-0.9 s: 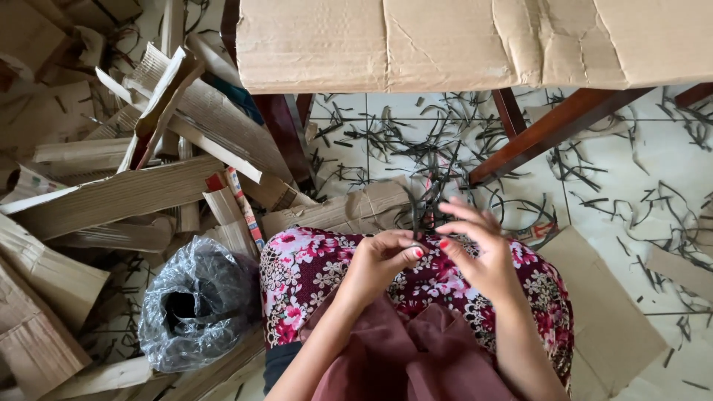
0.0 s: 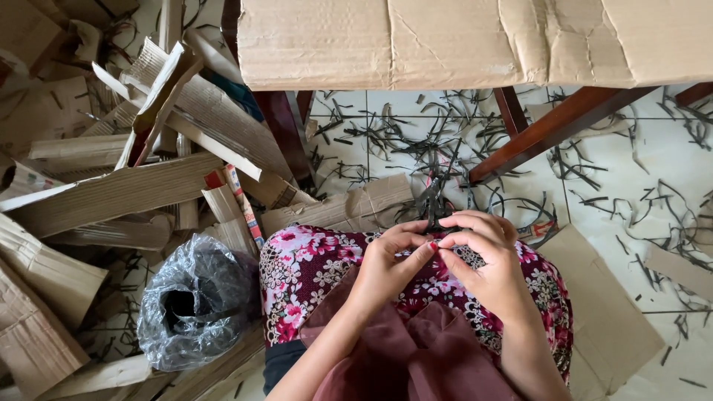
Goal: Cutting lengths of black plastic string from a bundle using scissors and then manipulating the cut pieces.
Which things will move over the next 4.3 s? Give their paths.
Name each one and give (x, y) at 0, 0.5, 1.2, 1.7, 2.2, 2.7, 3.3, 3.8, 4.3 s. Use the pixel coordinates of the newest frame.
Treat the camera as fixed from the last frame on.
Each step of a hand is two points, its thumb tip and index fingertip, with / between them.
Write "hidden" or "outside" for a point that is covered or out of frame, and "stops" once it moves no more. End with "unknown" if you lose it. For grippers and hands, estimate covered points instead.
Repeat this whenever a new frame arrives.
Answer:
thin black plastic string piece: (435, 236) (431, 233) (398, 230) (423, 235) (414, 229) (426, 237) (433, 235) (431, 231) (392, 214)
left hand: (433, 248)/(433, 244) (430, 243)/(430, 243) (358, 205)/(371, 212) (363, 245)/(368, 248) (381, 235)/(384, 230) (419, 235)/(425, 231) (426, 242)/(431, 236) (423, 238)/(428, 232) (363, 204)/(368, 205)
right hand: (439, 247)/(441, 247) (437, 252)/(441, 253) (442, 270)/(440, 265) (496, 221)/(492, 223) (473, 216)/(479, 210) (471, 233)/(495, 209) (435, 241)/(438, 240) (436, 242)/(437, 244) (447, 245)/(445, 229)

